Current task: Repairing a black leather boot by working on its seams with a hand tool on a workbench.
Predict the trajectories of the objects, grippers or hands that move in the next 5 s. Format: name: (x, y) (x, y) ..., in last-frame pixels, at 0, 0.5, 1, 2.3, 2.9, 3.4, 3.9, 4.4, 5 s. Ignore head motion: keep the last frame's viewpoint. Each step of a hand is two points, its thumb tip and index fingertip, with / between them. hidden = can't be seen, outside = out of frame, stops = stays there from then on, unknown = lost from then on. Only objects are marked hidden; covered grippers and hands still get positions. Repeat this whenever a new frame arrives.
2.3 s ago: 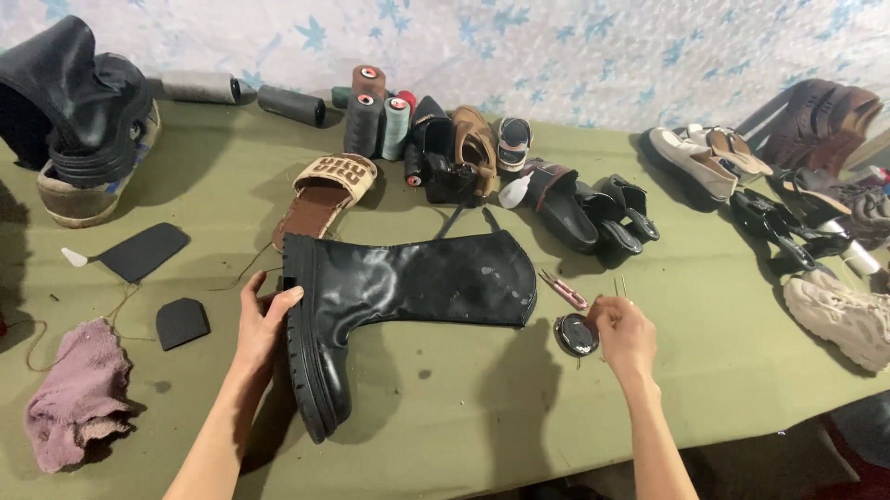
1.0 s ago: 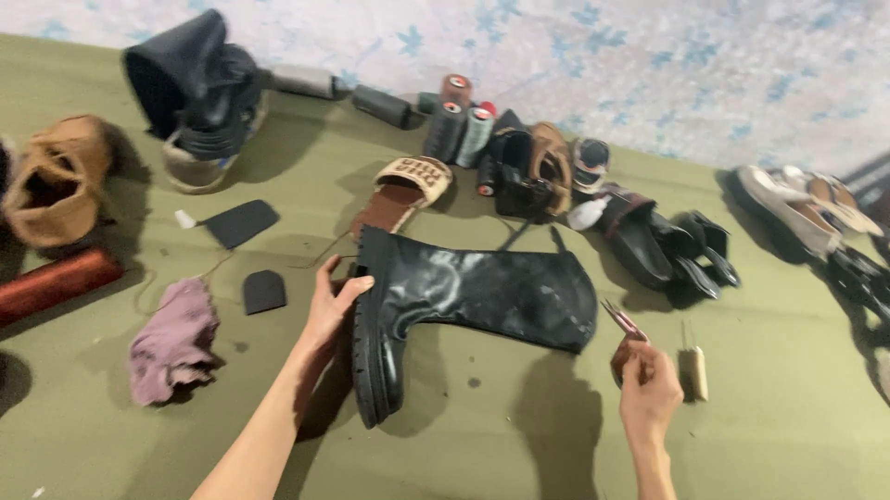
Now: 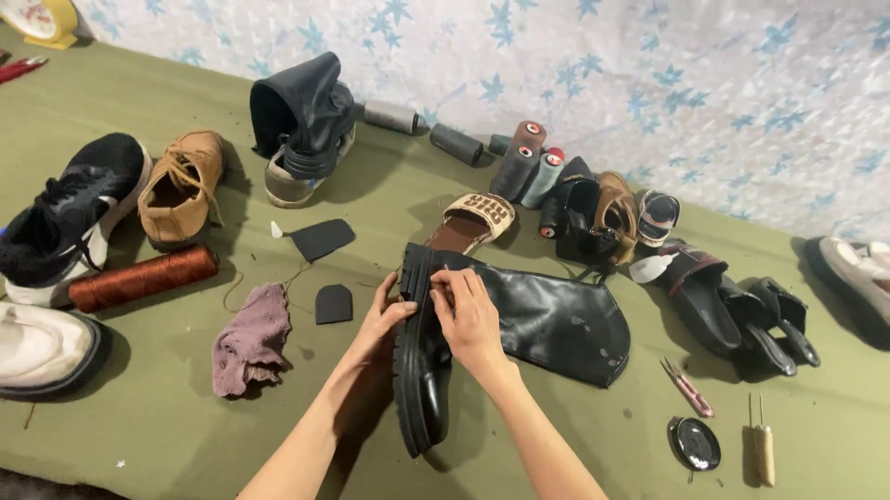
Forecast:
tall black leather boot: (503, 314) (500, 312) (497, 317) (488, 307) (481, 311) (502, 314) (504, 314) stops
small brown polish sponge: (435, 285) (430, 309) (426, 320) (434, 328) (500, 275) (577, 297) (588, 291) (527, 308) (465, 296)
left hand: (416, 303)/(396, 273) (424, 305)/(418, 275) (413, 302)/(415, 280) (404, 298)/(399, 279) (420, 299)/(407, 273) (435, 299)/(415, 273) (433, 298)/(418, 271) (438, 299)/(422, 273) (451, 298)/(423, 273)
right hand: (436, 291)/(434, 281) (440, 322)/(431, 314) (440, 329)/(432, 321) (448, 323)/(435, 323) (512, 285)/(508, 275) (582, 311)/(581, 304) (597, 303)/(590, 293) (535, 320)/(529, 308) (472, 311)/(473, 294)

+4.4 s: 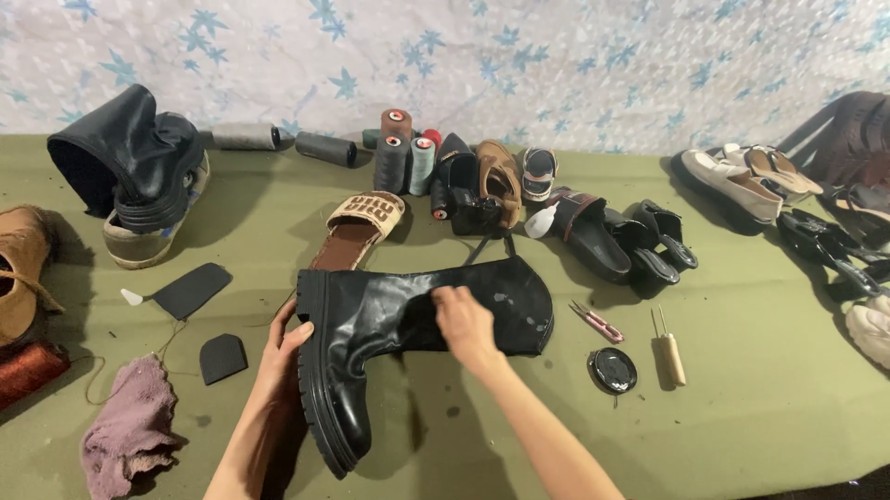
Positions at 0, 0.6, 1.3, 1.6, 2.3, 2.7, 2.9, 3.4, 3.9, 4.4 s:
small brown polish sponge: (434, 296) (359, 306) (384, 307) (398, 312) (436, 315) (488, 315) (381, 314) (423, 325) (631, 361) (622, 370)
right hand: (444, 306)/(437, 296) (371, 318)/(367, 301) (392, 321)/(391, 310) (403, 329)/(402, 315) (437, 326)/(437, 314) (495, 326)/(496, 317) (395, 328)/(389, 314) (431, 338)/(430, 328) (642, 376)/(639, 361) (627, 380)/(629, 368)

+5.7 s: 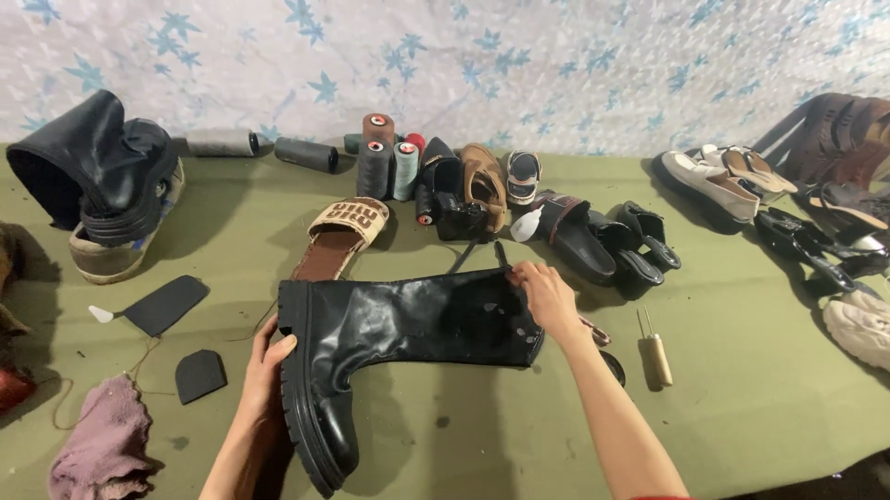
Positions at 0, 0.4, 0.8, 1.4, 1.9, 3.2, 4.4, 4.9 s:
small brown polish sponge: (512, 276) (523, 347) (516, 315) (516, 294) (534, 295) (377, 349) (347, 323) (417, 311)
right hand: (528, 282)/(519, 271) (540, 342)/(527, 338) (529, 320)/(524, 313) (524, 304)/(521, 293) (538, 304)/(541, 290) (385, 361)/(389, 364) (350, 335)/(344, 321) (420, 321)/(418, 309)

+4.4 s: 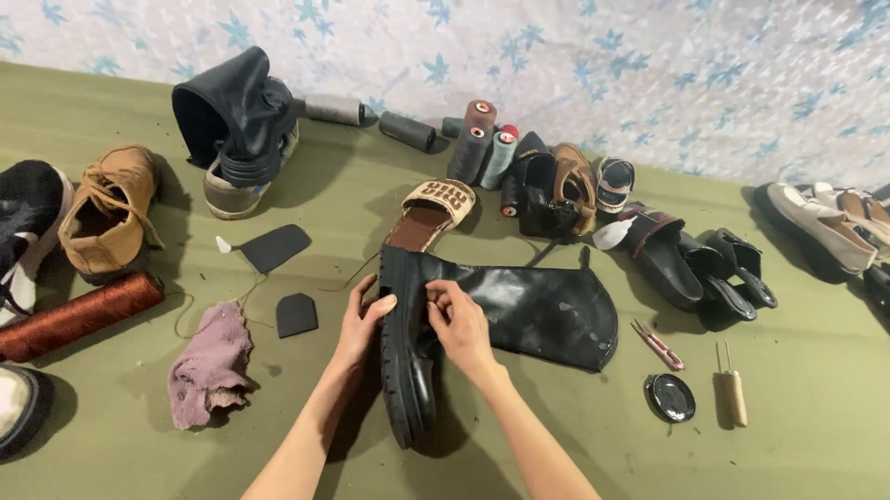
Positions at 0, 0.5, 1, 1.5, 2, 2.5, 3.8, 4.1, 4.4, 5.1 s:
small brown polish sponge: (431, 294) (492, 297) (592, 301) (579, 283) (555, 270) (578, 269) (421, 270) (437, 257) (445, 261) (515, 279)
right hand: (432, 306)/(429, 292) (494, 307)/(494, 295) (598, 311)/(596, 302) (574, 294)/(570, 283) (559, 280)/(554, 270) (581, 276)/(579, 267) (422, 279)/(417, 271) (443, 269)/(433, 259) (454, 276)/(443, 263) (517, 288)/(514, 279)

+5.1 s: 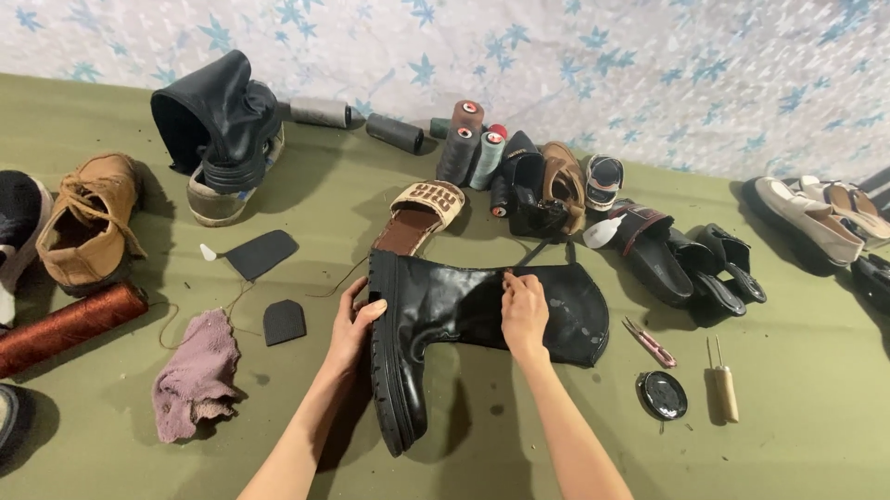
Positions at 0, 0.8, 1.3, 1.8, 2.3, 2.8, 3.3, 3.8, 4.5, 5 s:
small brown polish sponge: (506, 279) (463, 293) (447, 302) (402, 321) (418, 342) (468, 308) (552, 329) (458, 298) (489, 290) (602, 298)
right hand: (509, 289)/(506, 279) (470, 305)/(469, 289) (456, 318)/(460, 288) (408, 332)/(405, 310) (428, 350)/(419, 338) (474, 323)/(471, 315) (559, 338)/(554, 331) (461, 314)/(456, 306) (495, 294)/(491, 285) (609, 303)/(606, 295)

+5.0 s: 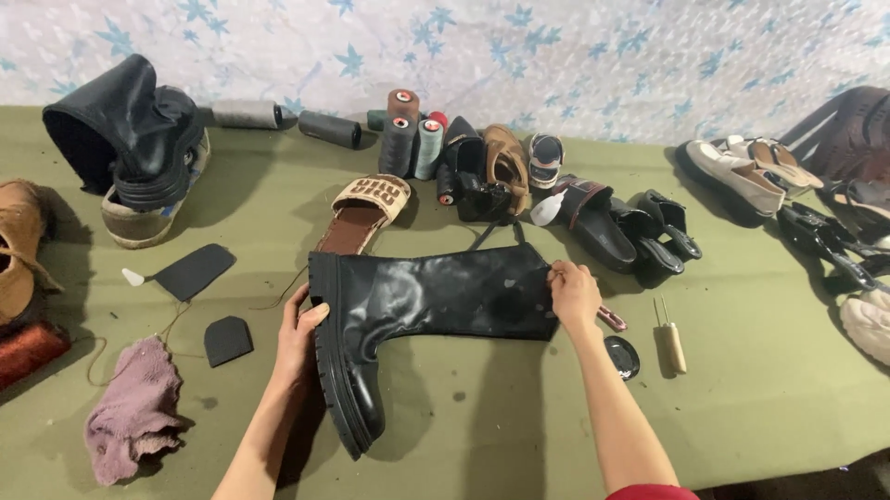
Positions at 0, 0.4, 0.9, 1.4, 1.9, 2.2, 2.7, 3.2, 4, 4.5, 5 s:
small brown polish sponge: (552, 274) (382, 267) (518, 249) (397, 298) (573, 318) (628, 357) (625, 352) (614, 349) (545, 316) (455, 318) (422, 299)
right hand: (559, 277)/(556, 269) (389, 279)/(378, 271) (526, 257)/(518, 250) (405, 313)/(396, 303) (582, 322)/(572, 314) (641, 358)/(629, 345) (637, 359)/(627, 345) (628, 349)/(618, 337) (549, 320)/(548, 313) (461, 329)/(459, 319) (422, 310)/(420, 301)

